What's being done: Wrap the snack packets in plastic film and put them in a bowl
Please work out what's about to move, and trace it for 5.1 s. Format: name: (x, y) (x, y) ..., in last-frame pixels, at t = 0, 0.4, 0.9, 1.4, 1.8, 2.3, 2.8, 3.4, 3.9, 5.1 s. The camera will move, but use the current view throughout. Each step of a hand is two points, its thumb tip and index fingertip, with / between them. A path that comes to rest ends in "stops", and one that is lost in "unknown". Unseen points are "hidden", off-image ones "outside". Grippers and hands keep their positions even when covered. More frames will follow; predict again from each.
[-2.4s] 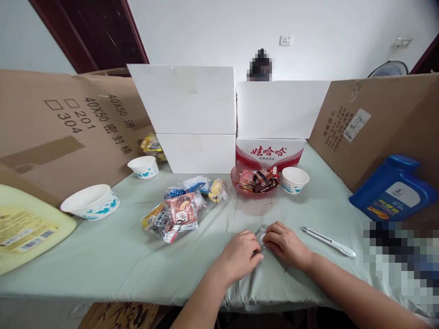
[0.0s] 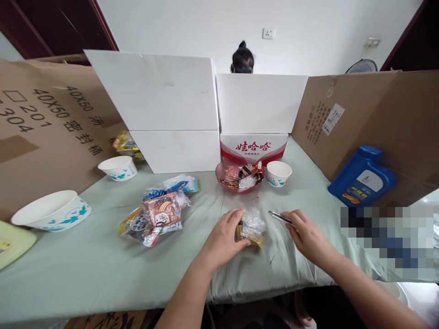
yellow snack packet: (251, 234) (251, 233) (254, 234) (245, 235) (258, 236) (258, 235) (258, 230) (258, 239) (265, 246) (273, 211)
clear plastic film sheet: (253, 225) (254, 225) (253, 225) (238, 229) (254, 230) (267, 233) (261, 229) (268, 241) (268, 243) (272, 247)
slim white utility knife: (287, 220) (298, 228) (313, 229) stops
left hand: (246, 239)/(246, 211) (246, 236)/(248, 222) (246, 217)/(248, 221) (214, 219)/(215, 211) (252, 236)/(259, 230) (251, 233)/(255, 233) (250, 235)/(255, 236) (250, 254)/(251, 232) (258, 257)/(268, 260) (249, 272)/(252, 262)
right hand: (289, 224)/(279, 218) (299, 228)/(287, 227) (255, 243)/(251, 226) (263, 236)/(259, 236) (259, 243)/(254, 219) (301, 214)/(294, 216) (271, 238)/(266, 240) (278, 258)/(275, 261) (280, 270)/(271, 228) (283, 213)/(275, 204)

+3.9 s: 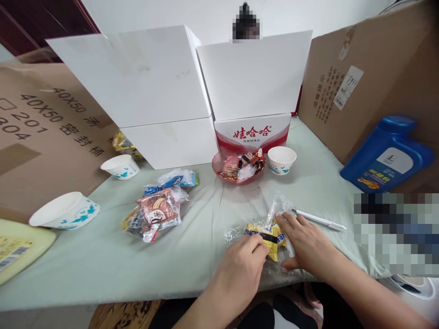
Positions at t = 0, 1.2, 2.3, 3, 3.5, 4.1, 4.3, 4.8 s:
yellow snack packet: (265, 239) (276, 202) (232, 168) stops
clear plastic film sheet: (269, 236) (272, 241) (254, 245) (262, 246) (264, 252) (259, 242) (261, 246) (250, 230)
left hand: (256, 253)/(267, 256) (249, 266)/(252, 256) (248, 233)/(246, 224) (246, 237)/(237, 211) (251, 308)/(249, 266) (248, 320)/(253, 265) (233, 303)/(241, 283) (219, 223)/(221, 220)
right hand: (284, 263)/(273, 220) (285, 204)/(277, 194) (253, 302)/(248, 238) (262, 229)/(262, 203) (293, 265)/(279, 243) (301, 284)/(296, 285) (298, 262)/(298, 269) (280, 211)/(276, 213)

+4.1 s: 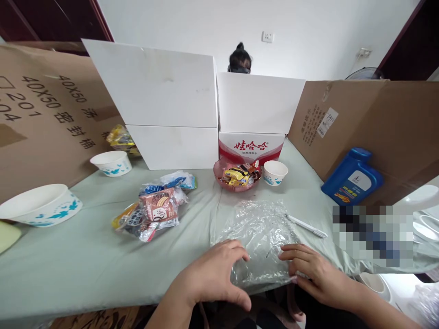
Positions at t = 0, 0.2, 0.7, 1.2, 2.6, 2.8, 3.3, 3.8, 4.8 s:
clear plastic film sheet: (257, 242) (259, 245) (247, 233) (243, 234) (249, 231) (249, 232) (254, 239) (259, 236) (259, 242)
left hand: (250, 310)/(252, 264) (234, 297)/(241, 279) (218, 225)/(220, 223) (209, 230)/(209, 220) (259, 260)/(254, 220) (249, 262)/(243, 219) (221, 271)/(227, 269) (223, 270)/(226, 256) (219, 225)/(220, 223)
right hand: (293, 278)/(288, 281) (291, 257)/(291, 265) (274, 217)/(270, 219) (267, 210)/(268, 213) (260, 239)/(255, 222) (258, 238)/(259, 211) (287, 289)/(272, 257) (307, 251)/(300, 251) (293, 233)/(297, 237)

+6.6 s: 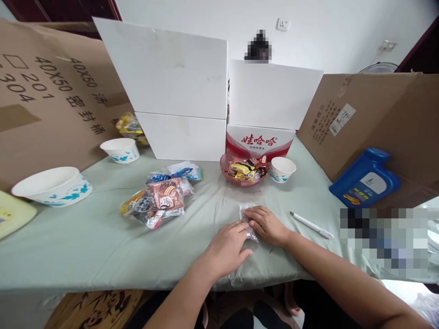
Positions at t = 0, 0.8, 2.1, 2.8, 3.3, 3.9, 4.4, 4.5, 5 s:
reddish-brown snack packet: (167, 196) (167, 196) (167, 196) (167, 196) (167, 192) (268, 227) (266, 227) (267, 227) (255, 223)
clear plastic film sheet: (249, 224) (263, 236) (251, 232) (277, 166) hidden hidden hidden hidden hidden
clear plastic film sheet: (169, 197) (169, 197) (169, 197) (169, 197) (170, 192) (265, 216) (270, 222) (277, 221) (252, 221)
slim white utility knife: (312, 226) (312, 226) (312, 226) (312, 226) (312, 226) (295, 209) (301, 218) (311, 218) (320, 218)
left hand: (251, 253)/(256, 236) (256, 236)/(259, 234) (246, 227)/(250, 230) (242, 230)/(239, 224) (170, 193)/(138, 186) (280, 240)/(280, 237) (265, 228)/(264, 219) (265, 229)/(266, 219) (239, 211)/(235, 210)
right hand: (251, 222)/(243, 214) (273, 265)/(262, 265) (254, 226)/(249, 224) (276, 159)/(278, 163) (284, 187)/(286, 187) (292, 210)/(286, 206) (298, 219)/(289, 218) (304, 215)/(298, 214) (282, 224)/(277, 226)

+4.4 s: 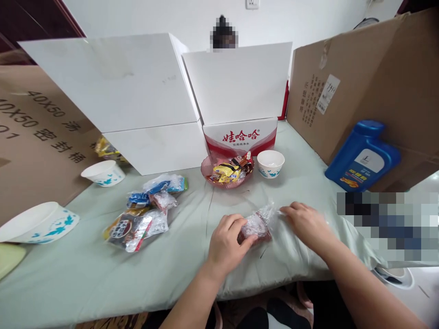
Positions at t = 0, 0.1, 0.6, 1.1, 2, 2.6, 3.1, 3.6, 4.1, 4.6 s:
reddish-brown snack packet: (254, 230) (256, 229) (241, 228) (246, 226) (246, 226) (266, 212) (229, 162) (221, 161) stops
clear plastic film sheet: (259, 223) (268, 220) (240, 224) (262, 228) (247, 245) (254, 250) (256, 243) (244, 250) (243, 253) (249, 251)
slim white utility knife: (292, 214) (304, 212) (312, 211) stops
left hand: (251, 232)/(249, 223) (252, 233)/(252, 221) (221, 219)/(218, 217) (224, 238)/(226, 239) (215, 251)/(213, 259) (241, 266)/(231, 217) (244, 267)/(235, 218) (212, 221)/(203, 208) (188, 211)/(192, 207) (225, 232)/(220, 210)
right hand: (289, 215)/(281, 214) (296, 208)/(291, 208) (270, 224)/(266, 227) (287, 216)/(282, 209) (272, 275)/(269, 266) (272, 218)/(267, 207) (233, 157)/(232, 148) (236, 244)/(231, 222) (234, 249)/(231, 218) (256, 217)/(260, 200)

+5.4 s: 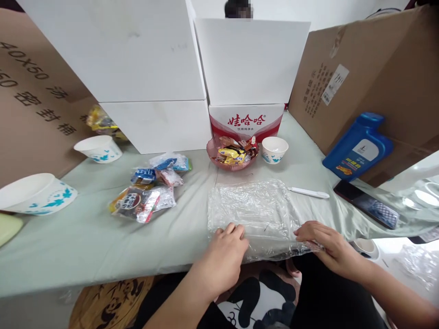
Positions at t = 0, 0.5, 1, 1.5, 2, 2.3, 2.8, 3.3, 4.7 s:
clear plastic film sheet: (255, 219) (253, 218) (251, 211) (259, 211) (250, 213) (250, 214) (260, 217) (264, 216) (257, 209)
left hand: (234, 260)/(243, 262) (218, 207)/(220, 201) (215, 195)/(214, 192) (242, 225)/(243, 201) (243, 232)/(241, 200) (219, 235)/(216, 197) (217, 236)/(219, 236) (216, 227)/(219, 230) (276, 257)/(275, 219)
right hand: (310, 245)/(297, 242) (290, 206)/(287, 207) (284, 198)/(282, 193) (286, 197)/(285, 189) (258, 236)/(252, 205) (285, 243)/(276, 206) (310, 241)/(302, 242) (310, 219)/(307, 221) (288, 199)/(288, 201)

